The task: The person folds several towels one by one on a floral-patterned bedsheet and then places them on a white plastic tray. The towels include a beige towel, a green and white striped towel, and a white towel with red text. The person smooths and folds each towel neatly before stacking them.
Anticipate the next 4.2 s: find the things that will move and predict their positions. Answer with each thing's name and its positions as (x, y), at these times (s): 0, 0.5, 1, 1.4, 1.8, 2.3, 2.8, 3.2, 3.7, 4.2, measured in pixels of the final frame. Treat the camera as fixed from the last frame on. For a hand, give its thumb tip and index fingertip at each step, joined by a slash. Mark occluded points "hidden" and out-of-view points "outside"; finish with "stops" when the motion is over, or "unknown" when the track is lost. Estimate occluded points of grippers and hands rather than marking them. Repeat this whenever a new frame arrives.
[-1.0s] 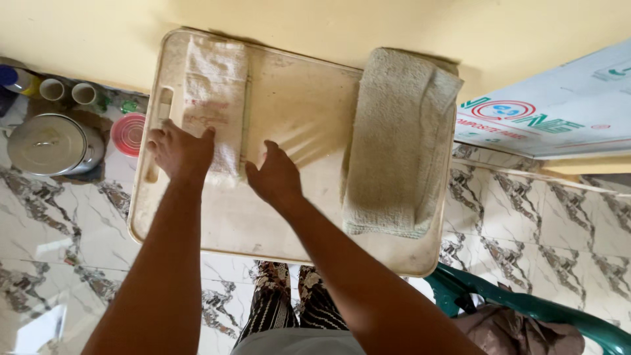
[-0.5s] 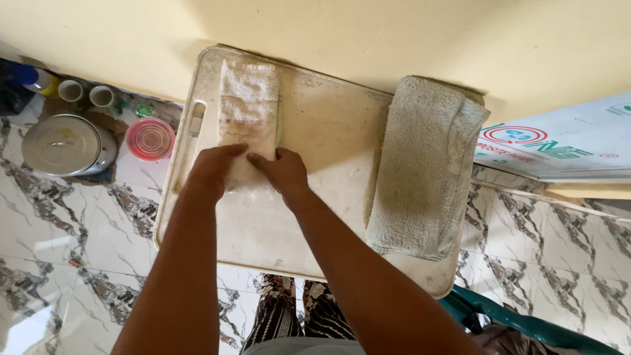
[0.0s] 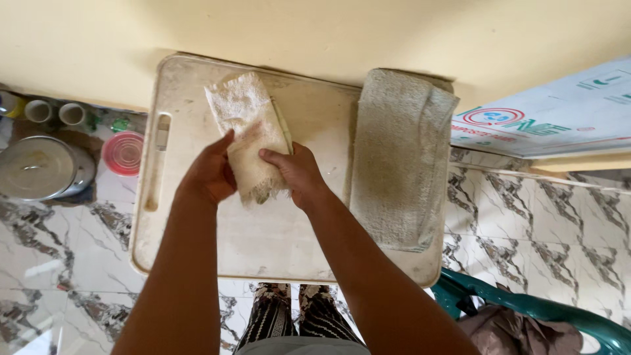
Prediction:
white towel with red text: (251, 136) (290, 120) (289, 148) (289, 142) stops
folded beige-green towel: (401, 160) (401, 160) (401, 160) (401, 160) (401, 160) (395, 163) (382, 163) stops
left hand: (230, 129)/(251, 138) (277, 92)/(280, 88) (276, 162)/(247, 145) (281, 157)/(255, 145) (295, 134)/(263, 114) (395, 145)/(362, 143) (387, 144)/(339, 135) (405, 155)/(396, 124) (397, 169)/(394, 128) (345, 264)/(351, 214)
right hand: (262, 150)/(262, 147) (301, 156)/(309, 152) (292, 198)/(319, 164) (298, 161)/(316, 130) (336, 136)/(354, 107) (415, 134)/(444, 117) (408, 137)/(445, 119) (404, 149)/(417, 123) (405, 175)/(420, 148) (368, 247)/(381, 207)

